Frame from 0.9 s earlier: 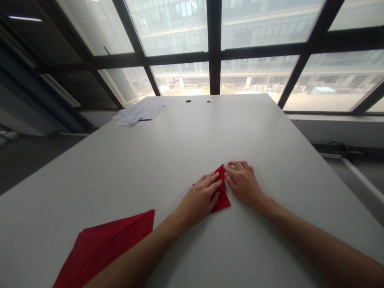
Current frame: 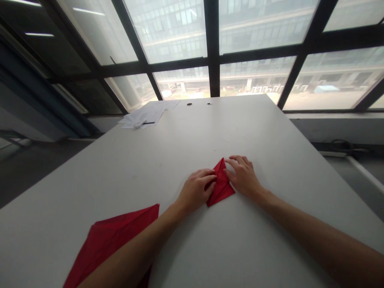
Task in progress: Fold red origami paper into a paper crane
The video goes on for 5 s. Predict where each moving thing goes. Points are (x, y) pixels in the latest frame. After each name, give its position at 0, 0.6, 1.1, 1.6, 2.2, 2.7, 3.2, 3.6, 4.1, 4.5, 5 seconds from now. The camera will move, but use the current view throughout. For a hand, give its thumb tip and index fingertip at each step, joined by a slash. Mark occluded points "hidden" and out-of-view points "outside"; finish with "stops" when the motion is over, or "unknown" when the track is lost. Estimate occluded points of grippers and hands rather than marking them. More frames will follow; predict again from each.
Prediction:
folded red origami paper: (220, 183) (220, 177) (224, 169) (211, 159) (215, 171) (218, 173) (219, 175) (218, 175) (218, 178) (215, 174) (214, 174)
left hand: (214, 182)/(220, 179) (216, 182)/(221, 178) (216, 187)/(221, 185) (199, 162)/(198, 164) (201, 167)/(204, 165) (212, 187)/(216, 178) (211, 184)/(215, 174) (210, 183)/(218, 174) (214, 191)/(218, 184) (213, 188)/(213, 187) (214, 196)/(216, 186)
right hand: (227, 169)/(225, 162) (226, 170)/(225, 169) (242, 159)/(237, 151) (241, 154)/(241, 147) (216, 180)/(210, 175) (224, 171)/(219, 172) (229, 170)/(217, 167) (227, 171)/(217, 170) (225, 171)/(223, 174) (224, 171)/(221, 173) (224, 172)/(222, 176)

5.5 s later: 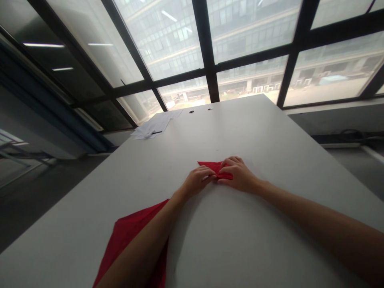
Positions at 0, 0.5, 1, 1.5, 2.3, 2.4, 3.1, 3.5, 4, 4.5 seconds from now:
left hand: (216, 177)/(217, 178) (214, 176)/(219, 175) (217, 177)/(220, 175) (219, 181)/(225, 173) (220, 183)/(226, 177) (219, 182)/(224, 177) (218, 180)/(224, 177) (218, 181)/(226, 174) (220, 181)/(225, 172) (220, 183)/(225, 176)
right hand: (219, 179)/(220, 177) (224, 173)/(224, 173) (227, 168)/(224, 171) (230, 167)/(223, 171) (233, 162)/(228, 158) (233, 163)/(228, 158) (231, 167)/(223, 166) (228, 168)/(225, 163) (225, 169)/(223, 169) (224, 171)/(224, 169)

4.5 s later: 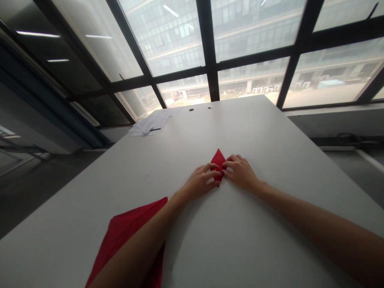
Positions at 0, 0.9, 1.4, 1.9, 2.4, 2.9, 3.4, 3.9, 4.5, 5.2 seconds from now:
folded red origami paper: (218, 166) (217, 169) (218, 170) (219, 169) (220, 169) (219, 168) (215, 168) (218, 169) (217, 174) (219, 177)
left hand: (219, 182)/(223, 175) (214, 176)/(216, 160) (217, 176)/(214, 176) (218, 180)/(217, 174) (216, 176)/(217, 175) (213, 171)/(215, 173) (207, 164)/(209, 167) (209, 171)/(214, 167) (209, 165)/(211, 170) (214, 169)/(218, 162)
right hand: (223, 170)/(222, 168) (230, 170)/(215, 159) (227, 168)/(226, 171) (228, 165)/(226, 167) (229, 166)/(225, 168) (231, 165)/(223, 165) (230, 170)/(221, 167) (228, 166)/(224, 168) (227, 165)/(220, 166) (224, 167)/(224, 170)

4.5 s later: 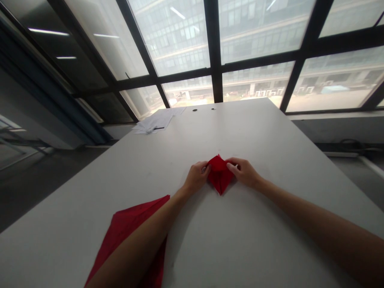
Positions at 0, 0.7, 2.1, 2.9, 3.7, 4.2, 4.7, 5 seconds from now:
folded red origami paper: (220, 174) (221, 177) (226, 177) (224, 177) (222, 166) (224, 174) stops
left hand: (212, 165)/(214, 170) (217, 169)/(220, 163) (228, 184)/(234, 183) (220, 177)/(226, 173) (221, 177)/(226, 174) (214, 170)/(219, 165) (213, 171)/(217, 165) (210, 167)/(213, 161)
right hand: (229, 165)/(223, 166) (226, 167)/(226, 171) (230, 168)/(225, 160) (227, 170)/(224, 170) (224, 170)/(221, 162) (228, 169)/(225, 171) (225, 174)/(220, 174) (225, 175)/(220, 175)

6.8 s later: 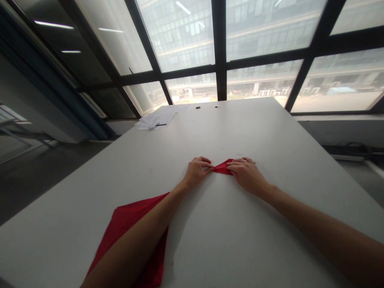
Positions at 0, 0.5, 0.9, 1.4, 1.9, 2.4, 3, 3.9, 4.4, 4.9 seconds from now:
folded red origami paper: (229, 167) (230, 167) (229, 167) (227, 167) (224, 169) (223, 172) (221, 176) (218, 171) stops
left hand: (213, 168)/(215, 168) (213, 169)/(214, 169) (211, 165)/(216, 161) (223, 176)/(230, 171) (220, 174)/(222, 171) (220, 174)/(222, 176) (221, 173)/(224, 174) (220, 174)/(219, 173) (218, 172)/(219, 173) (212, 163)/(218, 156)
right hand: (234, 170)/(225, 171) (233, 171)/(226, 173) (233, 171)/(225, 172) (233, 166)/(231, 169) (234, 168)/(224, 171) (230, 171)/(221, 174) (226, 180)/(224, 176) (235, 171)/(234, 173) (238, 168)/(236, 167) (219, 190)/(222, 168)

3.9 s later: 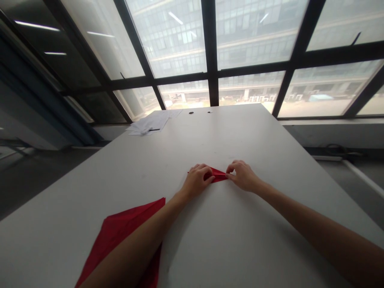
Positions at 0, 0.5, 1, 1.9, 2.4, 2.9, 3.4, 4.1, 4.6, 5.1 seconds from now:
folded red origami paper: (212, 174) (211, 174) (211, 175) (215, 169) (217, 171) (217, 172) (217, 171) (222, 173) (223, 173) (224, 170)
left hand: (213, 177)/(212, 176) (212, 175)/(212, 176) (206, 167)/(212, 160) (218, 181)/(221, 172) (215, 179)/(219, 172) (212, 176)/(215, 166) (215, 177)/(220, 173) (214, 180)/(222, 175) (218, 182)/(225, 179) (221, 187)/(222, 169)
right hand: (228, 174)/(227, 176) (230, 170)/(229, 170) (213, 193)/(215, 171) (218, 180)/(218, 169) (222, 174)/(216, 174) (220, 177)/(215, 177) (222, 177)/(217, 176) (226, 171)/(225, 174) (229, 170)/(221, 166) (223, 183)/(218, 167)

